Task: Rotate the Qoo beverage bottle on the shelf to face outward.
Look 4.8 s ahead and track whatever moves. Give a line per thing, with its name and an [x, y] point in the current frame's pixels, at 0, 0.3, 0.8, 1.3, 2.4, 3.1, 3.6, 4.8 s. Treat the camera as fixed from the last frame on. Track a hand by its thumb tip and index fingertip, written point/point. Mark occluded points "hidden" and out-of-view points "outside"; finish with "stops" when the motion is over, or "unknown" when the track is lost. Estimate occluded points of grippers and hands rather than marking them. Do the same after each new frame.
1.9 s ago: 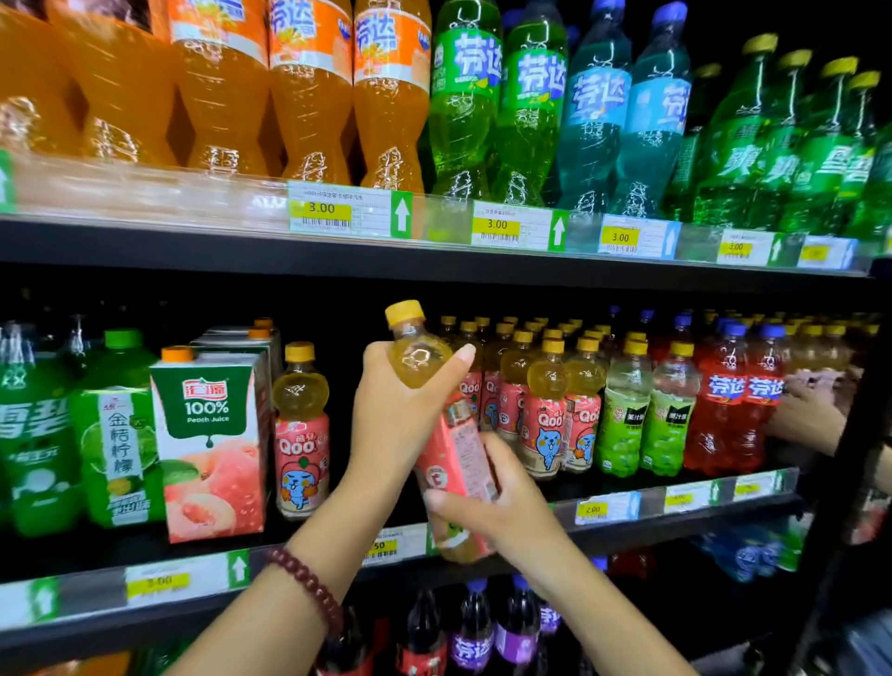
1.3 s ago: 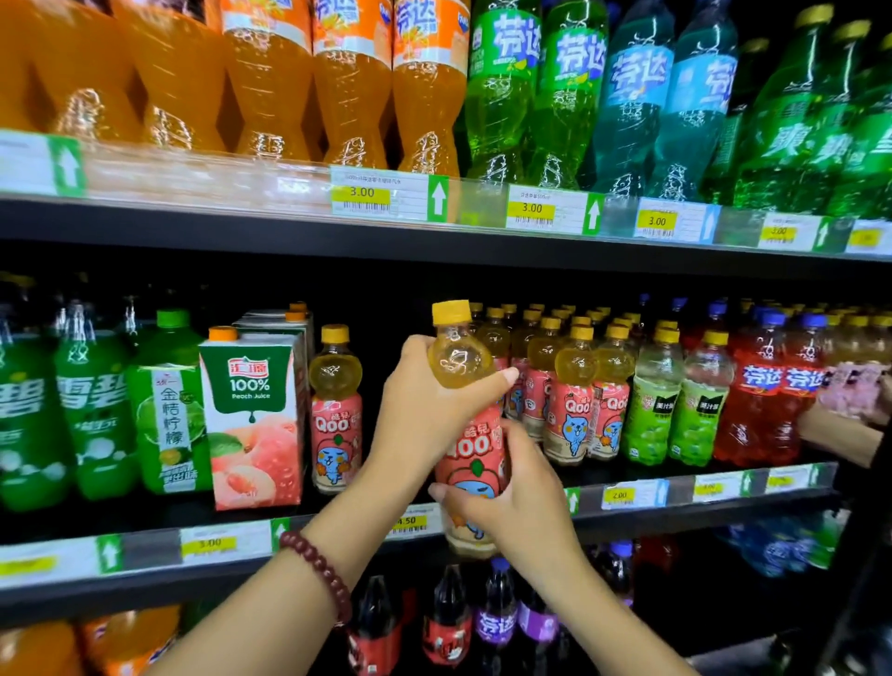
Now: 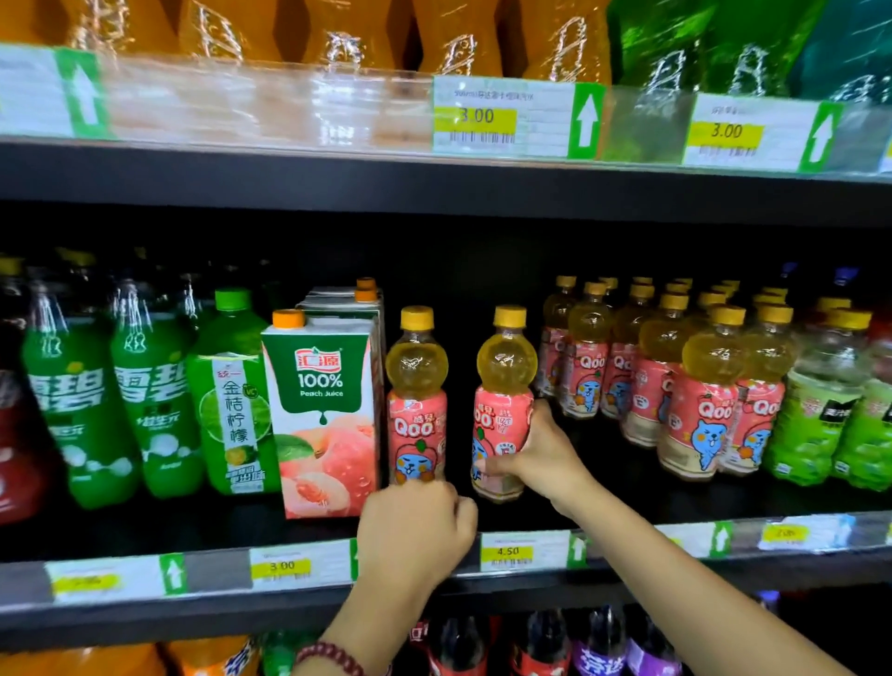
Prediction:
Qoo bottle with pink label and yellow cap: [503, 404] [488, 420] [433, 433] [412, 417] [408, 374] stops
Qoo bottle with pink label and yellow cap: [415, 400] [415, 400] [415, 400] [392, 350] [423, 319] stops
Qoo bottle with pink label and yellow cap: [587, 351] [587, 351] [587, 351] [587, 351] [587, 351] [584, 347] [560, 350] [612, 528]
left hand: [462, 485]/[437, 499] [464, 485]/[439, 500] [408, 499]/[382, 529] [405, 501]/[380, 529] [409, 498]/[381, 541] [523, 473]/[504, 497] [523, 472]/[505, 502] [644, 416]/[585, 399]
right hand: [476, 467]/[511, 413] [471, 503]/[481, 424] [427, 526]/[445, 466] [410, 492]/[420, 456] [421, 444]/[442, 419] [553, 381]/[589, 345] [545, 372]/[584, 344] [560, 570]/[573, 455]

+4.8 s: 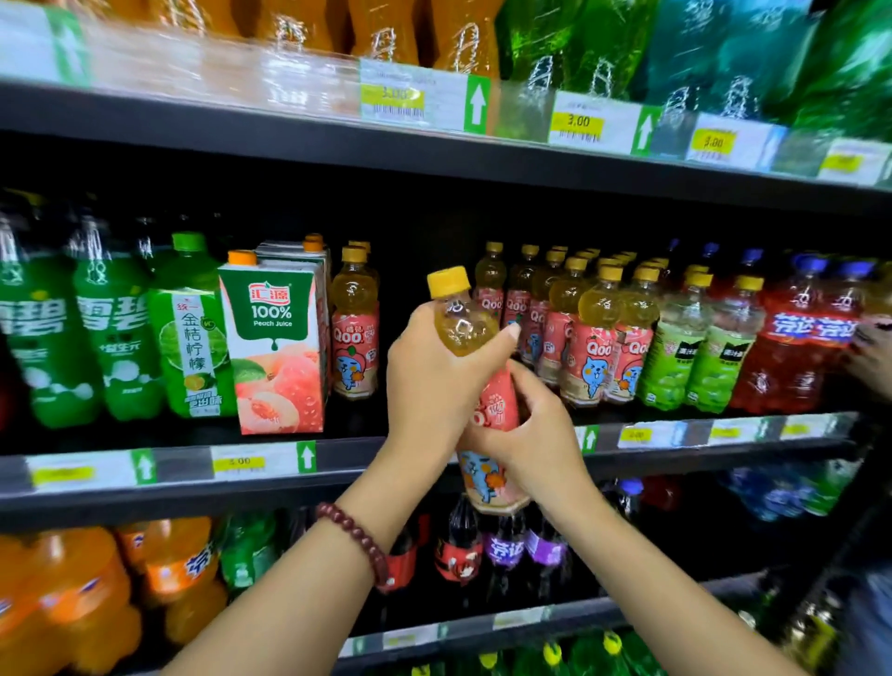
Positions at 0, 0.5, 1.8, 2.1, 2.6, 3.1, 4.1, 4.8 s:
Qoo bottle with pink label and yellow cap: [478, 390] [468, 449] [413, 332] [388, 323] [346, 339] [341, 335] [346, 318] [358, 313]
left hand: [514, 326]/[477, 317] [504, 335]/[435, 319] [370, 351]/[366, 387] [346, 416]/[325, 441] [344, 416]/[321, 439] [343, 412]/[322, 437] [340, 411]/[324, 436] [510, 401]/[465, 426]
right hand: [448, 428]/[470, 362] [426, 505]/[466, 419] [395, 385]/[420, 332] [379, 378]/[401, 325] [348, 399]/[361, 355] [346, 401]/[361, 381] [349, 376]/[361, 369] [475, 324]/[486, 314]

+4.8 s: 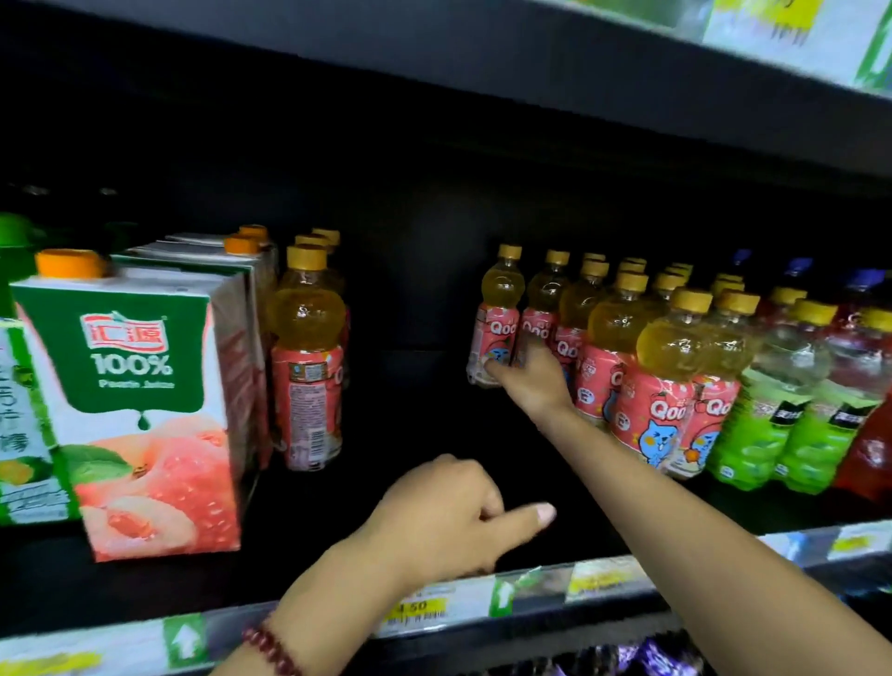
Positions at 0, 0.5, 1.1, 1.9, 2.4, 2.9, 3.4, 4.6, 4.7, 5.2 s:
Qoo bottle with pink label and yellow cap: [496, 315] [493, 314] [482, 316] [492, 384] [496, 404] [449, 647] outside [405, 410] [377, 401] [314, 398]
left hand: [547, 504]/[474, 538] [550, 567]/[480, 555] [548, 566]/[481, 545] [556, 568]/[465, 553] [590, 398]/[495, 355] [549, 453]/[442, 363] [407, 647]/[383, 430] [244, 540]/[183, 609] [245, 534]/[203, 578] [247, 528]/[219, 561]
right hand: [484, 358]/[498, 342] [464, 341]/[510, 317] [464, 347]/[485, 334] [470, 473]/[481, 405] [467, 519]/[508, 425] outside/[380, 661] outside/[335, 675] [343, 514]/[408, 431] [316, 500]/[379, 425] [265, 499]/[320, 434]

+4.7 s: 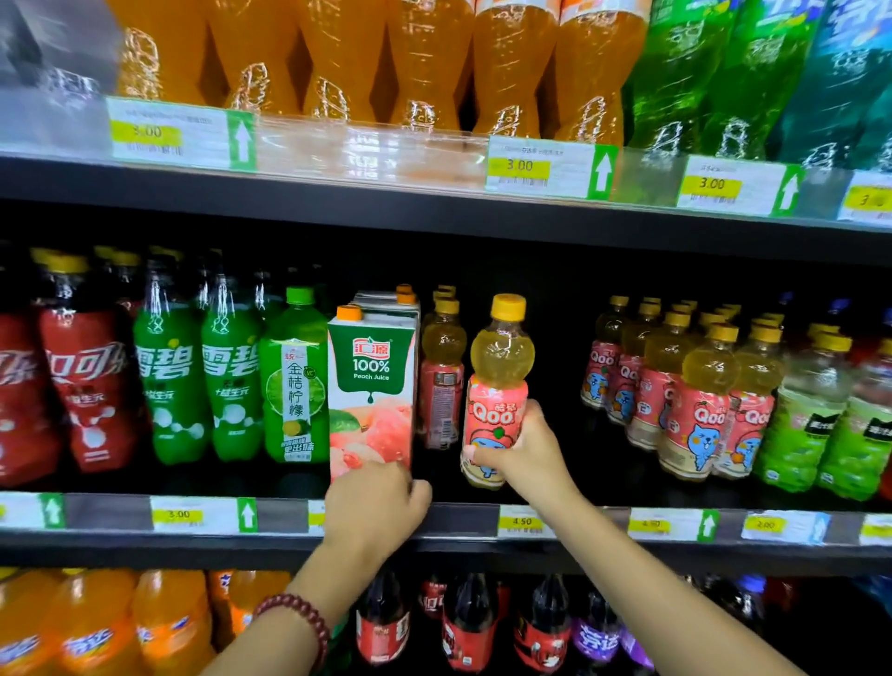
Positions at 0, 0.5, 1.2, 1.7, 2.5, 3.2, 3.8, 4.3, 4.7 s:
Qoo bottle with pink label and yellow cap: [496, 392] [447, 395] stops
Qoo bottle with pink label and yellow cap: [700, 403] [700, 403] [700, 403] [700, 401] [663, 399] [662, 400] [616, 445] [614, 490] [615, 514]
left hand: [419, 467]/[395, 492] [417, 466]/[397, 489] [462, 465]/[438, 488] [593, 488]/[580, 483] [592, 484]/[572, 490] [658, 422]/[616, 392] [677, 379]/[622, 347] [681, 393]/[622, 355] [634, 425]/[615, 361]
right hand: [459, 451]/[493, 411] [417, 458]/[446, 422] [512, 442]/[528, 417] [690, 457]/[706, 426] [632, 437]/[677, 418] [619, 437]/[661, 396] [591, 556]/[587, 460] [590, 634]/[567, 495] [623, 635]/[572, 524]

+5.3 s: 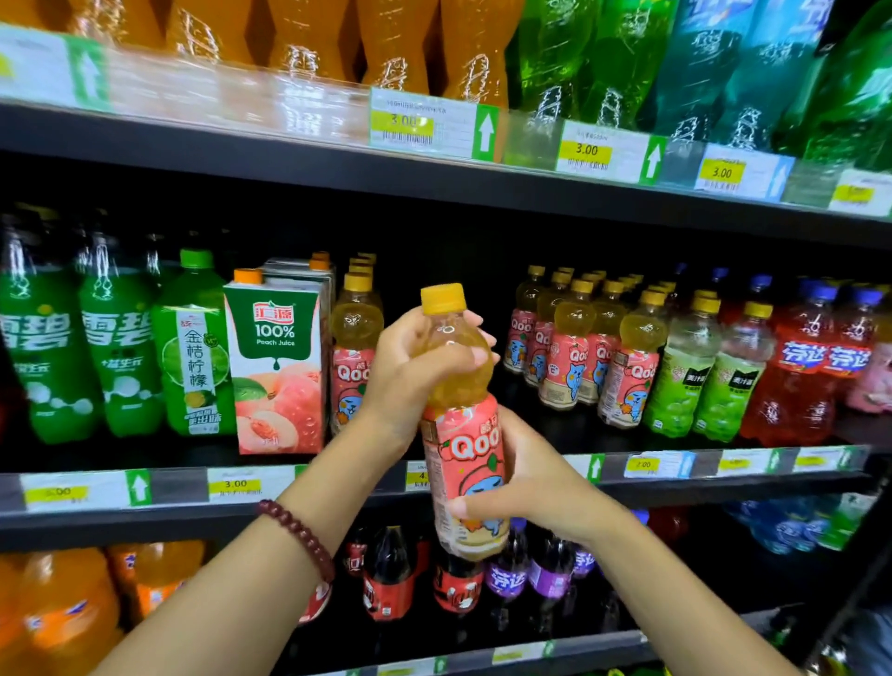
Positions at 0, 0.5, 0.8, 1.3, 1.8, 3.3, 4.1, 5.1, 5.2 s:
Qoo bottle with pink label and yellow cap: [461, 422] [471, 349] [437, 361] [423, 346] [415, 339] stops
Qoo bottle with pink label and yellow cap: [567, 344] [567, 344] [567, 344] [567, 344] [567, 344] [539, 352] [512, 375] [505, 425] [500, 423]
left hand: [482, 359]/[480, 324] [418, 426]/[404, 445] [419, 424]/[404, 447] [419, 425]/[404, 448] [417, 423]/[402, 445] [494, 430]/[470, 449] [549, 338]/[519, 325] [544, 329]/[491, 325] [523, 321]/[490, 322]
right hand: [447, 511]/[444, 418] [441, 404]/[472, 362] [422, 419]/[450, 373] [403, 405]/[429, 376] [404, 401]/[423, 389] [519, 382]/[542, 361] [470, 419]/[507, 355] [458, 476]/[500, 404] [465, 471]/[486, 405]

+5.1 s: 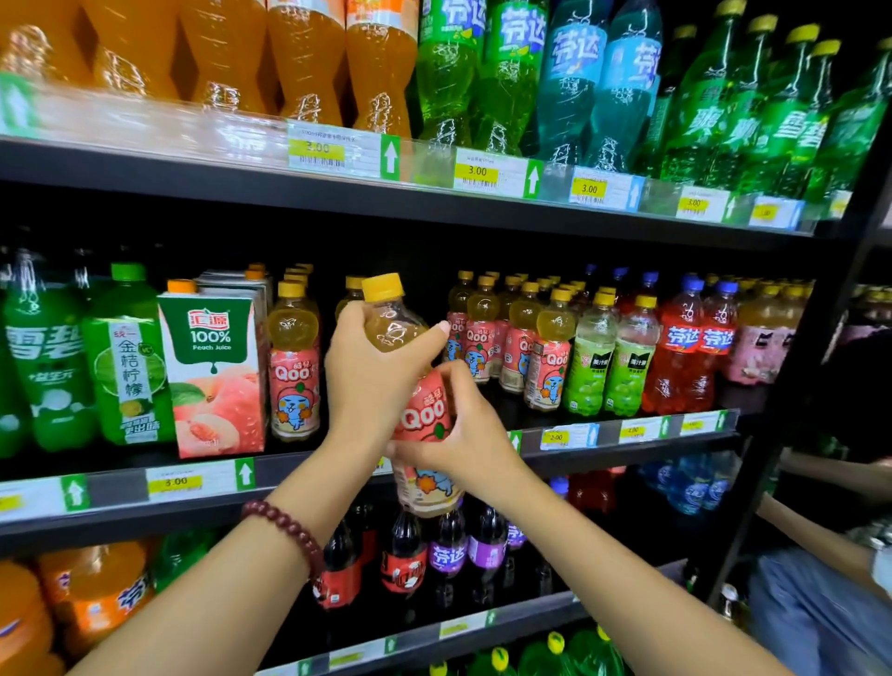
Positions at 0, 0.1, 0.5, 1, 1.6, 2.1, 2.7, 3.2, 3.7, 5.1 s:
Qoo bottle with pink label and yellow cap: [410, 396] [404, 392] [391, 368] [384, 361] [366, 359] [353, 349] [340, 336] stops
Qoo bottle with pink label and yellow cap: [470, 327] [470, 327] [470, 327] [470, 327] [470, 327] [470, 327] [470, 327] [470, 327] [472, 325] [443, 346]
left hand: [443, 318]/[402, 318] [424, 312]/[400, 315] [417, 300]/[386, 306] [388, 309]/[382, 308] [336, 416]/[325, 436] [337, 410]/[327, 431] [334, 429]/[318, 461] [336, 448]/[322, 472] [427, 413]/[416, 426] [439, 369]/[426, 357]
right hand: [378, 445]/[415, 385] [382, 440]/[403, 386] [366, 426]/[410, 375] [387, 428]/[391, 374] [357, 411]/[385, 371] [350, 400]/[370, 364] [335, 381]/[351, 370] [345, 399]/[354, 391] [457, 367]/[466, 357] [420, 387]/[441, 348]

